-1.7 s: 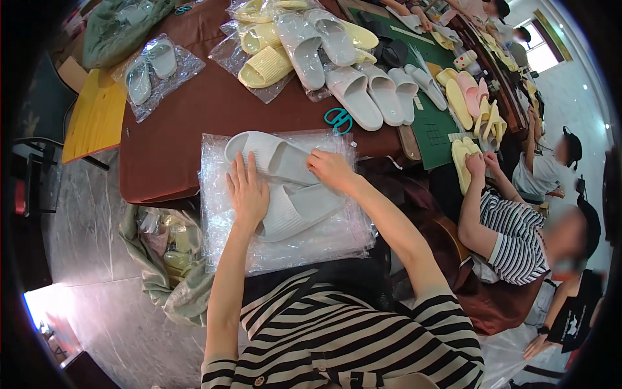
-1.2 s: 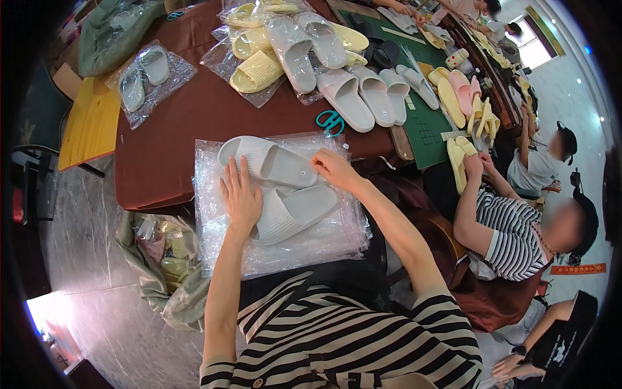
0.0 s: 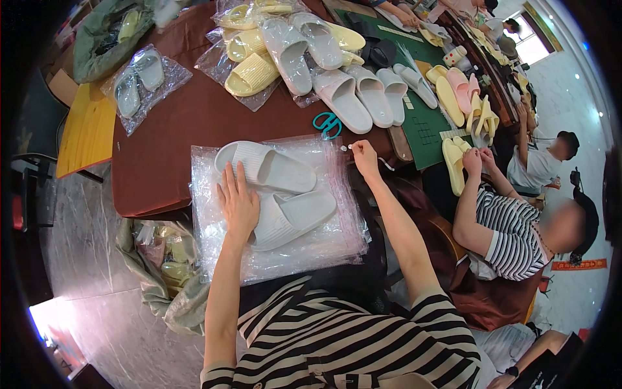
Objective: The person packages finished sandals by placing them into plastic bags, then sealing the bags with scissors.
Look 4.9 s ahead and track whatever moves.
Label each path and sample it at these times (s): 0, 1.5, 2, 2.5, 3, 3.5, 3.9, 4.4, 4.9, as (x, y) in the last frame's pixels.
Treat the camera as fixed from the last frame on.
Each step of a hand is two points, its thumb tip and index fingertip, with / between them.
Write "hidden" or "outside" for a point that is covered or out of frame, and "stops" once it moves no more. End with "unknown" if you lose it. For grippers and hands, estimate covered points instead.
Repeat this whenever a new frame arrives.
light gray slide sandal: (291, 218) (291, 218) (291, 218) (291, 218) (291, 218) (291, 218) (291, 218) (290, 223) (313, 215)
teal-handled scissors: (327, 126) (336, 135) (301, 189) (318, 161) (318, 121) stops
left hand: (251, 191)/(238, 164) (257, 190)/(244, 161) (253, 190)/(244, 161) (248, 192)/(243, 162) (218, 192)/(214, 163) (236, 203)/(242, 182) (240, 200)/(239, 182) (233, 172)/(223, 165) (226, 158)/(216, 150)
right hand: (352, 144)/(353, 145) (338, 138)/(335, 124) (307, 198)/(303, 174) (317, 170)/(318, 150) (306, 129)/(299, 115) (245, 195)/(228, 186) (323, 164)/(319, 167) (292, 227)/(296, 216) (303, 204)/(316, 203)

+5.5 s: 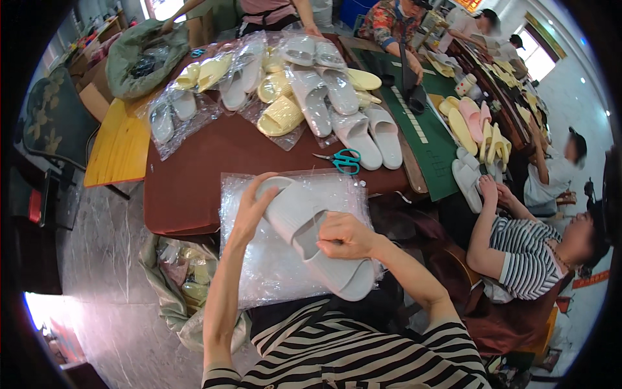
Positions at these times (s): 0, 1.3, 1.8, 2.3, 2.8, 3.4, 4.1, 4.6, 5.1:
light gray slide sandal: (292, 209) (421, 162) stops
light gray slide sandal: (332, 259) (420, 170) stops
green woven sack of sandals: (185, 285) (185, 285) (185, 285) (185, 285) (185, 285) (197, 287) (200, 295) (206, 296) (194, 295)
left hand: (275, 190)/(276, 179) (276, 242)/(264, 219) (259, 239)/(243, 218) (251, 248)/(237, 230) (248, 247)/(234, 231) (244, 308)/(249, 313) (223, 354)/(237, 359) (220, 342)/(223, 343) (183, 329)/(188, 320)
right hand: (321, 242)/(330, 242) (375, 187)/(375, 175) (297, 196)/(296, 170) (296, 196)/(293, 178) (271, 209)/(260, 188) (275, 208)/(265, 187) (272, 209)/(262, 187) (264, 214)/(255, 192) (278, 195)/(268, 176)

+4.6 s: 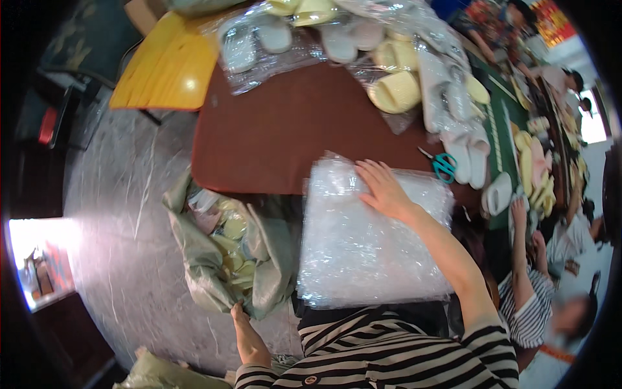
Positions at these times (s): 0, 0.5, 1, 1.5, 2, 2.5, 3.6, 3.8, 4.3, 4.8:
green woven sack of sandals: (230, 248) (224, 251) (224, 251) (219, 253) (214, 253) (225, 247) (240, 256) stops
left hand: (236, 302)/(236, 302) (208, 293)/(213, 281) (204, 308)/(213, 288) (197, 301)/(207, 281) (183, 321)/(186, 303) (227, 270)/(215, 265) (255, 240)/(255, 225) (263, 242)/(266, 223) (259, 244)/(251, 227) (252, 267)/(252, 251)
right hand: (358, 195)/(355, 166) (387, 183)/(385, 158) (376, 179)/(369, 157) (322, 231)/(298, 212) (277, 283)/(271, 272) (294, 297)/(292, 284) (372, 187)/(374, 146) (371, 188)/(377, 148) unknown

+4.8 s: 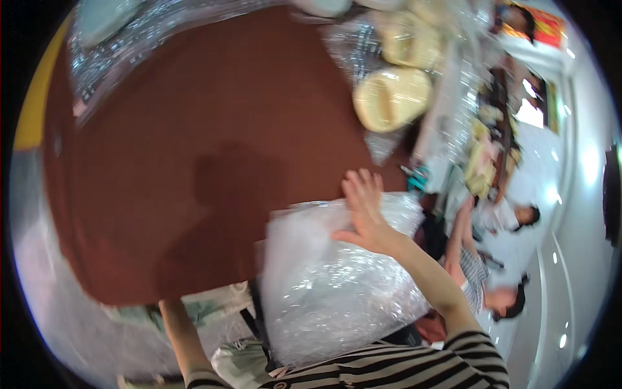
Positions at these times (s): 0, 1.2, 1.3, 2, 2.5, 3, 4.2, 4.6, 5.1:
bagged pair of yellow sandals: hidden (138, 270) (132, 279) hidden hidden (417, 135) (371, 262) (366, 265) (366, 265)
bunch of bagged gray and yellow sandals: hidden (181, 317) (184, 320) outside hidden (464, 51) (413, 107) stops
left hand: (181, 278)/(174, 260) (187, 305)/(164, 289) (185, 311)/(162, 301) unknown
right hand: (332, 238)/(344, 181) (321, 228)/(334, 175) (324, 219)/(343, 170) (336, 243)/(351, 209) (322, 238)/(336, 204) (326, 242)/(337, 206) (428, 259)/(432, 237) (402, 238)/(405, 229) (409, 241)/(409, 230)

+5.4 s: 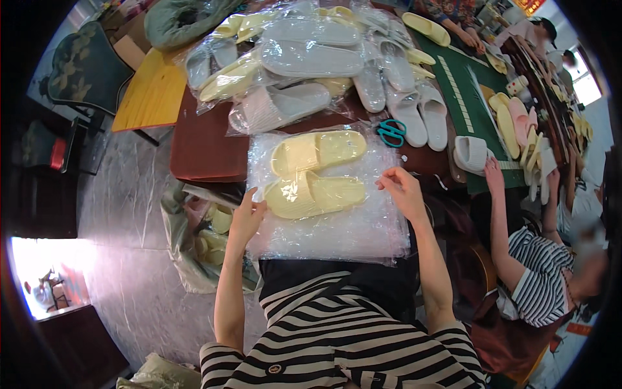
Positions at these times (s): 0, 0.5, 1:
left hand: (265, 205)/(256, 190) (250, 202)/(249, 187) (253, 174)/(246, 169)
right hand: (381, 182)/(382, 181) (389, 210)/(391, 212) (381, 189)/(379, 192)

